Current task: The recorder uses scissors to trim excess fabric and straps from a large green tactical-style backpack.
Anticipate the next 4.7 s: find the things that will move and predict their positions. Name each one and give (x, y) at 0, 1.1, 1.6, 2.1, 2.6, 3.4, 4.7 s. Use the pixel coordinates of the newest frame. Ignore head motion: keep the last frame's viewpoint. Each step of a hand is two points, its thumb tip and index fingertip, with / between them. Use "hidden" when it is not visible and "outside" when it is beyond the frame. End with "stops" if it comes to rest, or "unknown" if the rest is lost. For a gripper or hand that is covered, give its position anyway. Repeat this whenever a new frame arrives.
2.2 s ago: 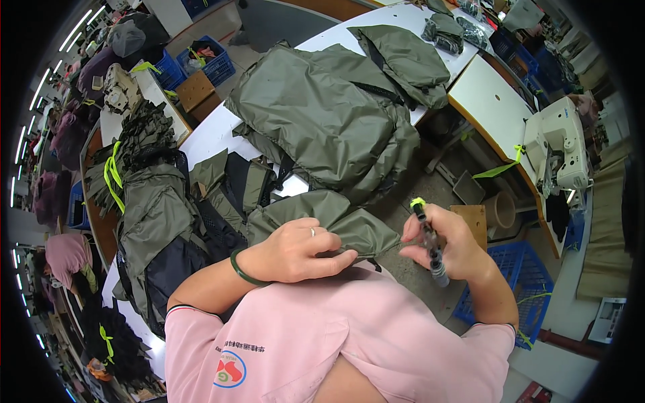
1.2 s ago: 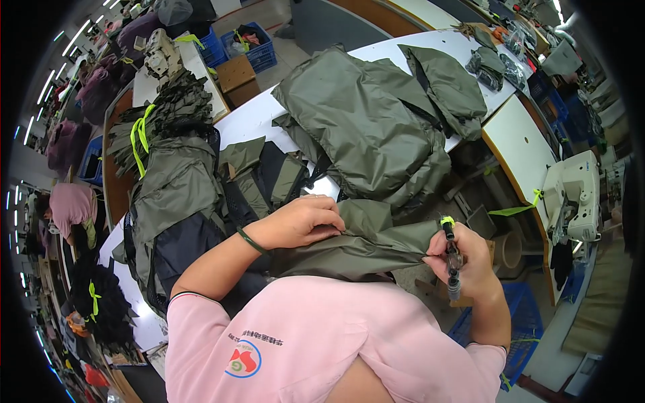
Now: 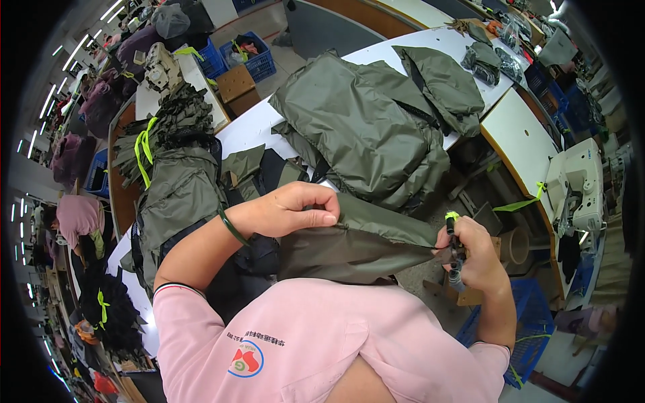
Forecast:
large scissors with wrapped handles: (455, 247) (439, 214) (410, 246) (407, 251) (407, 255) (424, 248) (409, 238)
olive green backpack with black panels: (348, 244) (354, 255) stops
left hand: (335, 222)/(328, 223) (336, 256)/(355, 238) (329, 252)/(350, 231) (334, 258)/(355, 239) (336, 265)/(357, 247) (341, 262)/(356, 247) (333, 247)/(352, 233)
right hand: (444, 255)/(450, 244) (410, 238)/(428, 218) (415, 268)/(435, 247) (409, 274)/(431, 252) (416, 269)/(436, 254) (409, 264)/(425, 246) (416, 254)/(431, 232)

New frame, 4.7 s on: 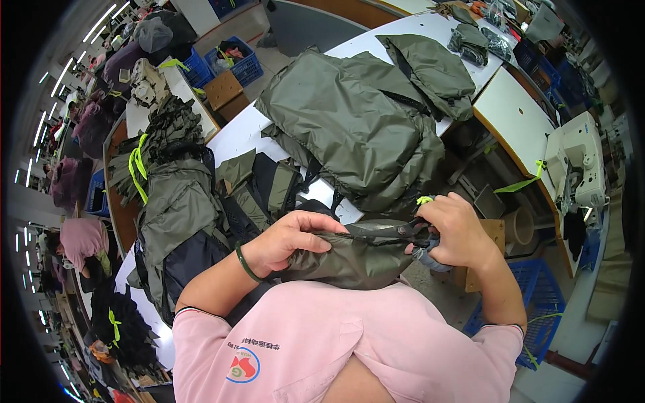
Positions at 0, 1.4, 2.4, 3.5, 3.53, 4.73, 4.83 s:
large scissors with wrapped handles: (405, 232) (401, 240) (411, 195) (413, 229) (412, 230) (409, 180) (420, 168)
olive green backpack with black panels: (348, 257) (349, 260) (350, 251) (366, 255) (366, 255) (368, 247) (377, 235)
left hand: (327, 249)/(346, 233) (335, 262)/(353, 244) (340, 247)/(345, 226) (337, 252)/(338, 248) (337, 252)/(338, 248) (350, 256)/(364, 221) (367, 251)/(382, 218)
right hand: (414, 248)/(427, 224) (423, 247)/(428, 235) (381, 242)/(394, 223) (449, 203)/(452, 203) (449, 203)/(451, 202) (388, 232)/(397, 215) (392, 215)/(404, 202)

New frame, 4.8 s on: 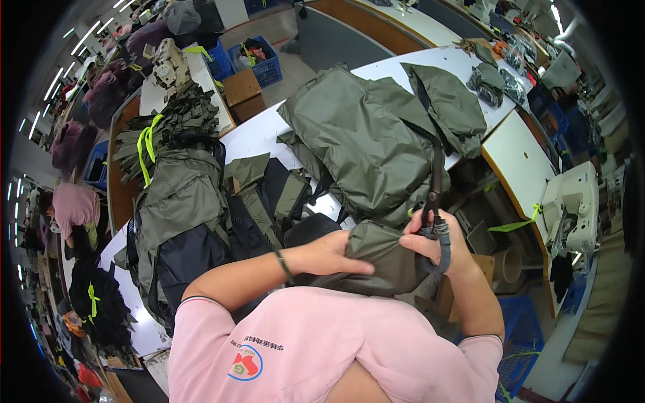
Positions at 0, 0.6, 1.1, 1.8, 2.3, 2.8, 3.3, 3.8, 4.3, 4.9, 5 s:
large scissors with wrapped handles: (434, 201) (474, 193) (379, 219) (381, 240) (355, 219) (418, 224) (455, 224) (405, 219) (429, 224) (386, 223) (382, 225)
olive green backpack with black panels: (378, 257) (379, 137) (367, 138) stops
olive green backpack with black panels: (181, 218) (181, 218) (181, 218) (178, 235) (164, 189) (383, 266) (417, 252) (412, 230) (401, 217) (464, 326) (465, 327)
left hand: (374, 272)/(390, 243) (312, 102)/(306, 108) (263, 218)/(242, 210) (164, 226)/(156, 227) (112, 162)/(115, 148) (267, 202)/(280, 192) (363, 219)/(372, 205) (337, 184)/(339, 182) (352, 210)/(351, 211) (358, 240)/(361, 229) (361, 244)/(365, 234)
right hand: (402, 241)/(414, 231) (452, 196)/(458, 196) (362, 222)/(370, 219) (366, 244)/(374, 239) (341, 231)/(353, 219) (385, 234)/(404, 223) (411, 236)/(429, 230) (364, 232)/(384, 222) (392, 230)/(407, 215) (377, 237)/(392, 220) (380, 240)/(389, 225)

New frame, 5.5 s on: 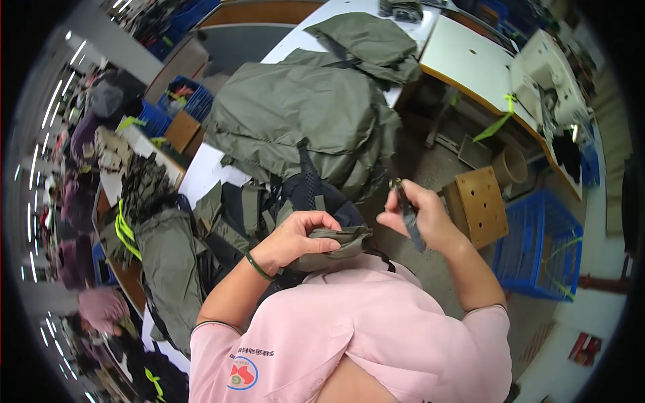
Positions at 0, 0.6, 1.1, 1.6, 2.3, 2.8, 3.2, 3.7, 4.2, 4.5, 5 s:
large scissors with wrapped handles: (405, 205) (384, 216) (387, 215) (385, 216) (412, 190) (383, 215) (380, 214) (377, 214) (380, 198) (369, 202) (340, 234)
olive green backpack with black panels: (321, 222) (308, 224) (310, 223) (310, 224) (313, 228) (306, 225) (307, 224) (307, 223) (316, 218) (310, 219) (298, 216)
left hand: (340, 247)/(341, 235) (334, 243)/(336, 230) (338, 242)/(339, 230) (338, 239)/(340, 228) (342, 248)/(343, 236) (337, 239)/(337, 226) (337, 241)/(337, 229) (338, 242)/(339, 230) (332, 243)/(321, 236) (312, 245)/(313, 248) (318, 247)/(309, 247)
right hand: (387, 219)/(399, 210) (410, 212)/(418, 203) (413, 211)/(420, 203) (411, 213)/(418, 207) (389, 211)/(405, 206) (409, 207)/(417, 202) (406, 204)/(414, 200) (403, 204)/(413, 198) (363, 227)/(372, 207) (356, 242)/(364, 222) (348, 246)/(332, 232)

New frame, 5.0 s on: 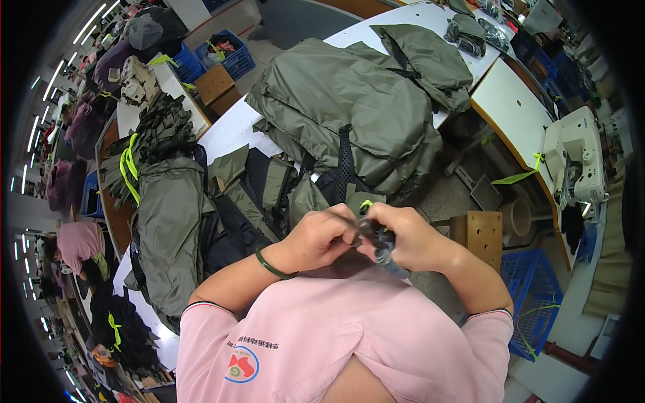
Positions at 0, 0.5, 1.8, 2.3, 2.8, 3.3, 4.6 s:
large scissors with wrapped handles: (375, 235) (415, 226) (365, 150) (389, 140) (408, 154) (389, 207) (376, 211)
olive green backpack with black panels: (338, 207) (346, 213) (322, 235) (327, 237) (335, 222) (333, 229) (327, 218)
left hand: (348, 242)/(343, 240) (339, 236)/(334, 234) (338, 207)/(320, 198) (302, 204)/(291, 195) (317, 229)/(310, 224) (330, 241)/(325, 232) (331, 232)/(323, 227)
right hand: (378, 249)/(369, 231) (427, 232)/(439, 212) (355, 189)/(356, 175) (361, 180)/(365, 162) (381, 205)/(388, 186) (395, 233)/(402, 199) (376, 247)/(379, 227)

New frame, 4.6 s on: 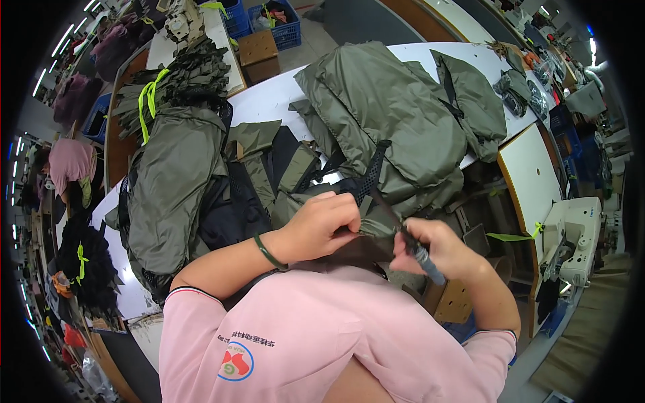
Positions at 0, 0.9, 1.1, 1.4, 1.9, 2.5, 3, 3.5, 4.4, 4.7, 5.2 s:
large scissors with wrapped handles: (406, 236) (361, 222) (368, 219) (440, 219) (408, 238) (408, 240) (433, 228) (432, 231) (424, 256) (424, 258) (410, 255)
olive green backpack with black panels: (358, 227) (340, 216) (339, 211) (357, 225) (359, 225) (360, 224) (358, 222) (365, 224) (362, 232) stops
left hand: (356, 240)/(351, 233) (351, 240)/(343, 239) (352, 240)/(344, 239) (348, 241)/(339, 240) (351, 245)/(343, 243) (352, 246)/(346, 245) (350, 242)/(341, 240) (347, 241)/(365, 238) (341, 254)/(360, 256) (342, 256)/(360, 256) (356, 256)/(369, 251)
right hand: (396, 269)/(404, 251) (356, 251)/(365, 223) (363, 248)/(369, 227) (413, 243)/(428, 221) (432, 236)/(437, 226) (429, 236)/(438, 230) (409, 253)/(426, 227) (425, 261)/(444, 233) (432, 272)/(447, 252) (430, 275)/(444, 255) (392, 268)/(403, 246)

